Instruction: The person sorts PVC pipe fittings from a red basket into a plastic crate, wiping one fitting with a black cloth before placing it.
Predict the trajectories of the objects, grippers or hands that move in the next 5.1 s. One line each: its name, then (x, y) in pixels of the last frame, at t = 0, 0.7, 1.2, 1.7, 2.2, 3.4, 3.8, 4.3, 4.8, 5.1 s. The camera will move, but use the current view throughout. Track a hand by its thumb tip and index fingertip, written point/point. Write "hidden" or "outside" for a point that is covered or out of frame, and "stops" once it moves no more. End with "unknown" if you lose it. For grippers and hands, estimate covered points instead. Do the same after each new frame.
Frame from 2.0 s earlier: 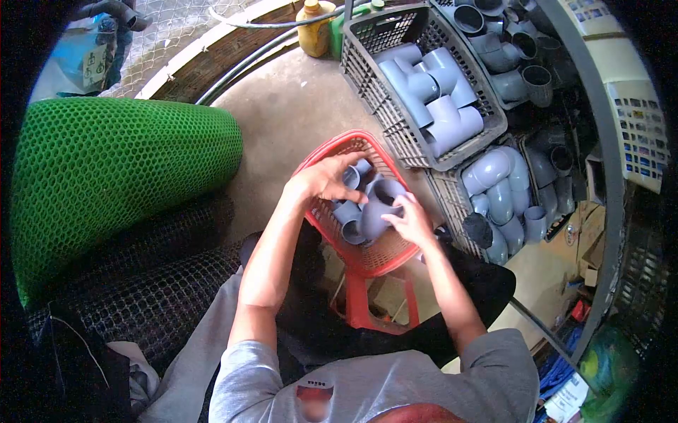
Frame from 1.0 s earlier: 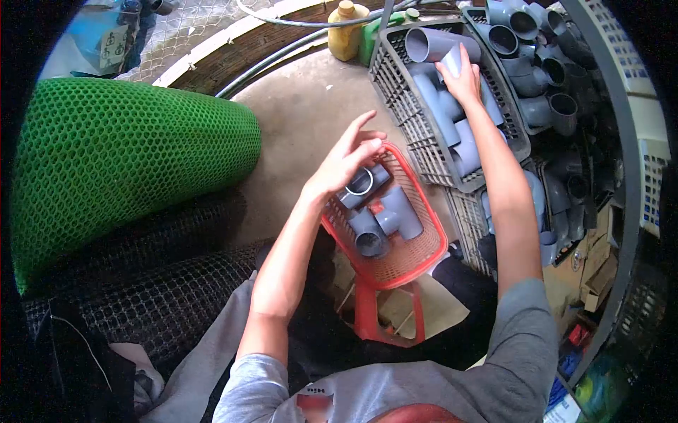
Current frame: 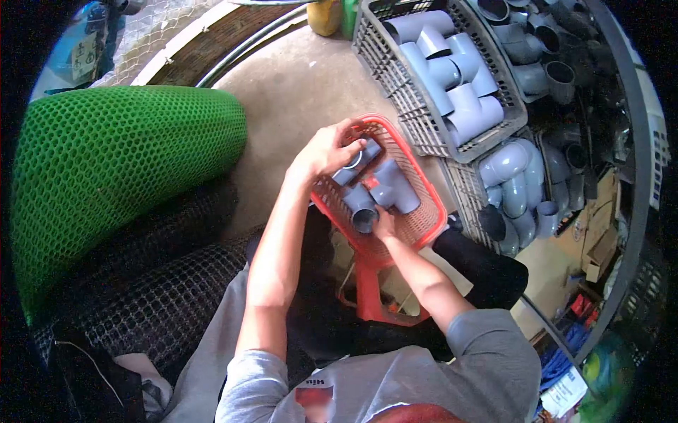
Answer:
red plastic basket: (377, 190) (390, 207) (387, 202) (374, 196) (382, 191) (379, 203) (379, 203) (387, 188) (393, 185) (396, 184)
gray PVC tee fitting: (361, 209) (412, 139) (421, 60) (432, 8) stops
gray PVC tee fitting: (357, 161) (357, 161) (357, 161) (357, 161) (354, 160) (437, 61) stops
left hand: (366, 143)/(365, 123) (397, 130)/(380, 93) (390, 103)/(372, 64) (390, 124)/(377, 85) (362, 106)/(354, 85) (447, 120)/(423, 76) (416, 112)/(394, 75) (376, 113)/(360, 81) (392, 126)/(378, 89) (397, 123)/(383, 88)
right hand: (371, 219)/(376, 204) (465, 150)/(448, 148) (424, 86)/(400, 82) (406, 31)/(405, 29) (351, 175)/(353, 166) (442, 94)/(458, 58) (451, 106)/(457, 85) (381, 212)/(397, 178) (394, 217)/(408, 191) (384, 212)/(405, 192)

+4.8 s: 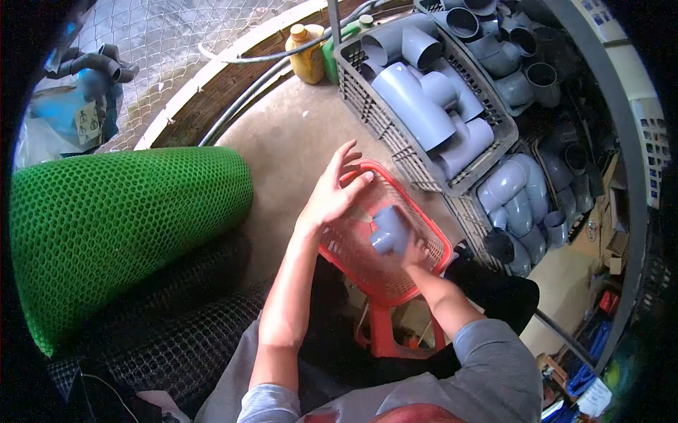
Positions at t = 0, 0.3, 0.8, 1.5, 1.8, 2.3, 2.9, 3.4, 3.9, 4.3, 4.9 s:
red plastic basket: (382, 233) (385, 232) (381, 247) (372, 242) (371, 239) stops
gray PVC tee fitting: (391, 229) (388, 230) (452, 232) (465, 78) (464, 77) (464, 73) (467, 73) (466, 70) (462, 70) (456, 82) (459, 68)
left hand: (373, 178)/(356, 142) (376, 174)/(360, 141) (375, 182)/(363, 147) (383, 199)/(374, 165) (383, 207)/(376, 170) (374, 210)/(368, 169) (378, 212)/(371, 171) (379, 213)/(373, 173) (373, 219)/(373, 180) (370, 216)/(368, 176) (370, 218)/(368, 177)
right hand: (402, 255)/(413, 227) (390, 252)/(409, 229) (482, 257)/(480, 241) (478, 99)/(481, 72) (480, 100)/(471, 69) (476, 110)/(474, 75) (474, 105)/(473, 69) (474, 104)/(469, 61) (443, 60)/(447, 32) (403, 64)/(431, 41) (473, 90)/(482, 73)

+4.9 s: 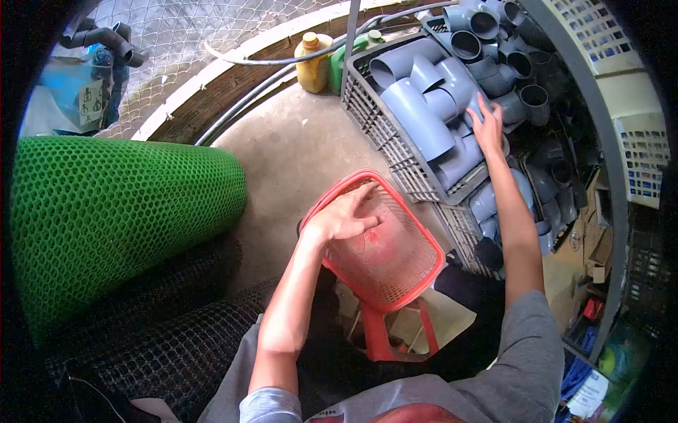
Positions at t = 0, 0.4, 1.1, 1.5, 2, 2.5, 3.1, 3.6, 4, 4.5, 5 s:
red plastic basket: (374, 240) (375, 240) (376, 240) (381, 246) (365, 227) (361, 206) (339, 193) (338, 182) (331, 167) stops
red plastic stool: (398, 334) (398, 334) (398, 334) (398, 334) (398, 334) (398, 334) (398, 334) (397, 334) (396, 326) (395, 313) (388, 310)
left hand: (380, 221)/(377, 183) (385, 217)/(382, 181) (381, 214)/(378, 179) (385, 214)/(380, 180) (334, 248)/(310, 236) (344, 253)/(339, 246) (323, 238)/(314, 234) (392, 239)/(390, 217) (379, 230)/(378, 209) (376, 197)/(372, 182) (412, 296)/(417, 285)
right hand: (471, 108)/(481, 93) (465, 105)/(478, 87) (453, 117)/(465, 103) (452, 133)/(471, 118) (526, 348)/(533, 334) (511, 368)/(520, 351) (481, 361)/(488, 341) (377, 357)/(376, 344) (364, 344)/(368, 318) (364, 314)/(372, 296) (526, 352)/(537, 332)

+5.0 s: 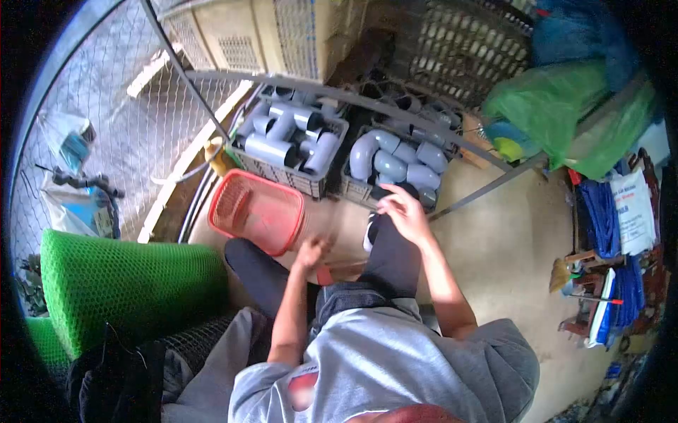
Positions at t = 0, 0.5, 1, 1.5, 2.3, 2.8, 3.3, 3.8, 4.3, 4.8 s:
black cloth: (381, 191) (381, 191) (381, 191) (381, 191) (381, 191) (352, 184) (316, 175) (263, 207) (260, 204) (285, 184)
gray PVC elbow fitting: (337, 87) (337, 87) (337, 87) (337, 87) (337, 87) (337, 87) (337, 87) (338, 85) (316, 121) (301, 194)
left hand: (325, 243)/(327, 237) (335, 266)/(336, 258) (254, 230)/(255, 224) (292, 242)/(292, 238) (304, 247)/(303, 247) (295, 231)/(293, 228) (281, 185)/(280, 178) (251, 193)/(254, 191) (247, 191)/(251, 187) (293, 201)/(273, 182)
right hand: (385, 204)/(382, 187) (432, 183)/(427, 170) (416, 158)/(408, 153) (237, 279)/(224, 263) (249, 254)/(233, 257) (397, 187)/(396, 187) (321, 170)/(323, 167) (335, 97)/(349, 72) (323, 120)/(339, 105) (312, 184)/(321, 175)

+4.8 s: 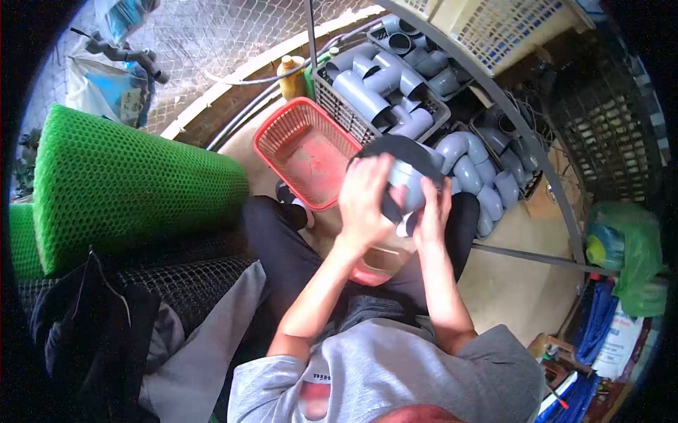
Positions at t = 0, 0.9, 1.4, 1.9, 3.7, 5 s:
black cloth: (390, 159) (432, 203) (435, 206) (426, 188) (443, 209) (409, 215)
gray PVC elbow fitting: (407, 182) (435, 180) (444, 173) (454, 196) (443, 229) (446, 204)
left hand: (401, 190)/(388, 155) (438, 250)/(442, 229) (438, 248)/(448, 217) (440, 239)/(451, 209) (452, 276)/(468, 233) (424, 234)/(440, 222)
right hand: (427, 178)/(431, 168) (446, 207)/(422, 178) (457, 198)/(424, 183) (461, 191)/(420, 180) (426, 231)/(417, 213) (442, 205)/(427, 191)

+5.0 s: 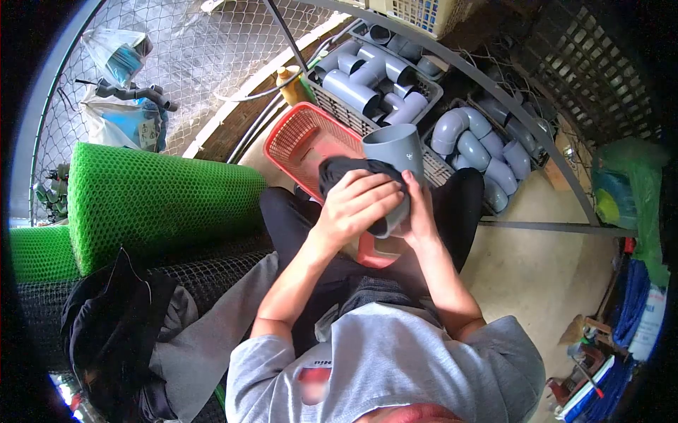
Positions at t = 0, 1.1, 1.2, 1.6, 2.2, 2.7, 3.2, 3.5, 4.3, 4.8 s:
black cloth: (358, 185) (389, 219) (391, 222) (374, 186) (369, 218) (371, 215) (314, 146) (379, 151) (355, 206) (353, 205)
gray PVC elbow fitting: (395, 169) (399, 177) (407, 170) (416, 160) (413, 165) (401, 174) (386, 173) (404, 181) (385, 178) (382, 179)
left hand: (381, 202)/(392, 188) (370, 181)/(368, 168) (373, 189)/(372, 179) (386, 204)/(382, 179) (414, 240)/(406, 185) (365, 193)/(379, 170) (279, 138)/(302, 114) (390, 164)/(399, 145) (392, 218)/(397, 189) (389, 216)/(394, 192)
right hand: (409, 174)/(401, 166) (376, 195)/(409, 144) (388, 186)/(411, 148) (423, 159)/(408, 150) (389, 181)/(416, 150) (379, 194)/(424, 148) (379, 192)/(407, 145) (386, 193)/(418, 143) (400, 192)/(393, 152) (399, 192)/(389, 158)

